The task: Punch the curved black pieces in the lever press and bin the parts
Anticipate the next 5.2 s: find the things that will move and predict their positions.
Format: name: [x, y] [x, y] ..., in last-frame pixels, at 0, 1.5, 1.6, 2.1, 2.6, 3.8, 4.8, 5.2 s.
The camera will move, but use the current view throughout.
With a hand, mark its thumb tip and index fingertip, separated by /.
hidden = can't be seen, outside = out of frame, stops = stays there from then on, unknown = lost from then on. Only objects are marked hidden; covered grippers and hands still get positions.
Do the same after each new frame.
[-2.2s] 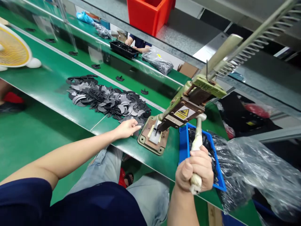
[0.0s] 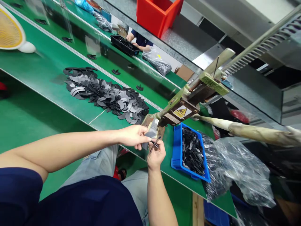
press lever with taped handle: [247, 131] [247, 131] [247, 131] [247, 131] [247, 131] [247, 131] [247, 131] [255, 134]
black clip with curved pieces: [154, 144] [148, 117] [148, 108] [157, 99] [152, 98] stops
black plastic clip: hidden hidden hidden hidden hidden [161, 158] [149, 139] [155, 125]
left hand: [155, 142]/[147, 141] [151, 121]/[149, 121] [149, 110]/[148, 111] [156, 99]/[158, 97] [132, 135]/[128, 138] [150, 160]/[158, 152] [144, 139]/[147, 138] [151, 126]/[153, 127]
right hand: [151, 141]/[151, 141] [164, 152]/[167, 146] [165, 155]/[167, 149] [165, 155]/[164, 151] [191, 165]/[188, 161] [165, 161]/[162, 157] [170, 151]/[165, 150] outside/[260, 123]

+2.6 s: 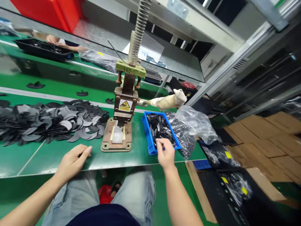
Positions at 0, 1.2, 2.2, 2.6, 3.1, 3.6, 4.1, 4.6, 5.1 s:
press lever with taped handle: [162, 102] [162, 102] [162, 102] [156, 101] [142, 130] stops
black plastic clip: hidden [127, 155] [107, 145] [115, 126] stops
left hand: [91, 149]/[90, 155] [116, 165]/[120, 152] [103, 147]/[107, 144] [111, 129]/[115, 128] [112, 129]/[117, 129] [94, 137]/[94, 129] [93, 135]/[92, 133] [77, 138]/[87, 130] [81, 131]/[89, 127]
right hand: [159, 143]/[156, 141] [131, 156]/[130, 153] [132, 144]/[130, 144] [196, 86]/[160, 89] [136, 146]/[140, 150] [137, 143]/[139, 149] stops

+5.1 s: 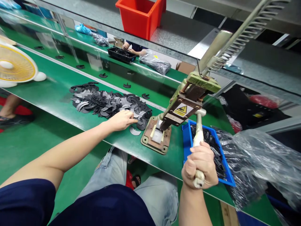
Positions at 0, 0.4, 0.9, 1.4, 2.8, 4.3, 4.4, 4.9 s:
curved black piece: [137, 120] [147, 128] [156, 126] [157, 126] [158, 131] stops
curved black piece: hidden hidden hidden hidden hidden [145, 123] [149, 122] [155, 125]
left hand: [132, 122]/[137, 121] [146, 131]/[151, 123] [158, 128]/[154, 128] [161, 130]/[158, 129] [135, 127]/[137, 125] [147, 127]/[145, 128] [151, 126]/[149, 125] [157, 127]/[153, 126]

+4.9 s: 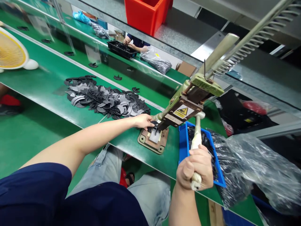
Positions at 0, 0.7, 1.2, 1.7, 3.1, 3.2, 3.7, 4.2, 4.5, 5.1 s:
press lever with taped handle: [197, 148] [245, 146] [272, 134] stops
black plastic clip: [156, 130] [157, 129] [156, 141] [157, 150] [152, 103] [154, 95] [148, 95] stops
curved black piece: [156, 131] [156, 130] [154, 143] [155, 153] hidden hidden hidden hidden hidden hidden
curved black piece: [153, 124] [153, 124] [149, 135] [148, 146] hidden hidden hidden hidden hidden hidden
black plastic clip: hidden hidden hidden hidden hidden hidden hidden hidden [212, 169] [219, 167]
left hand: [155, 127]/[151, 126] [156, 128]/[152, 127] [154, 138]/[146, 137] [156, 148]/[147, 147] [152, 102]/[153, 102] [155, 97]/[156, 96] [146, 122]/[140, 126] [135, 136]/[134, 134] stops
right hand: [189, 160]/[188, 167] [249, 154]/[262, 138] [152, 145]/[155, 141] [152, 150]/[152, 150] [172, 155]/[173, 149] [171, 155]/[172, 149] [172, 160]/[168, 155] [218, 175]/[220, 171] [209, 168]/[215, 168] [220, 168]/[217, 163]

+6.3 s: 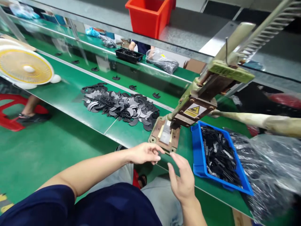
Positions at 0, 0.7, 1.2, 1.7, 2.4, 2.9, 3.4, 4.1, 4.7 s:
press lever with taped handle: [261, 122] [284, 125] [212, 148] [212, 147] [211, 142] [211, 142] [212, 143] [213, 150] [211, 150]
black plastic clip: [165, 153] [167, 130] stops
curved black piece: hidden hidden hidden hidden [157, 113] [127, 127] [135, 132] [155, 129] [165, 126]
left hand: [161, 159]/[162, 153] [164, 130]/[166, 132] [163, 131]/[167, 132] [152, 123]/[152, 120] [153, 115]/[155, 112] [128, 127]/[130, 123] [137, 133]/[140, 130] [159, 128]/[153, 128] [168, 130]/[164, 127]
right hand: [170, 165]/[172, 155] outside [204, 165]/[200, 169] [207, 166]/[203, 172] [202, 165]/[203, 164] unknown

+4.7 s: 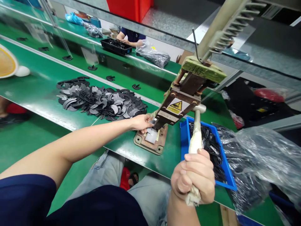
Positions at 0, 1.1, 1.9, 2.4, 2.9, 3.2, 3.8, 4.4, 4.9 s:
press lever with taped handle: [195, 149] [193, 148] [191, 149] [190, 147] [189, 148] [190, 146] [209, 129] [229, 111] [229, 111]
black plastic clip: [153, 129] [153, 129] [153, 129] [153, 129] [153, 129] [153, 129] [153, 128] [147, 148] [148, 154]
curved black piece: [151, 122] [152, 129] [152, 129] [152, 129] [152, 129] [152, 129] [152, 128] [145, 148] [146, 154]
curved black piece: hidden hidden [137, 116] [145, 125] [147, 123] [148, 124] [148, 124] [138, 144] [137, 153]
left hand: [155, 127]/[151, 124] [126, 126]/[132, 120] [133, 120]/[138, 118] [146, 126]/[146, 122] [151, 125]/[148, 123] [151, 126]/[147, 121] [152, 126]/[147, 122] [144, 145]/[139, 141] [143, 152]/[137, 146]
right hand: [187, 175]/[183, 177] [183, 173]/[186, 176] [181, 173]/[185, 175] [180, 172]/[185, 174] [184, 172]/[182, 173] [186, 172]/[182, 172] unknown

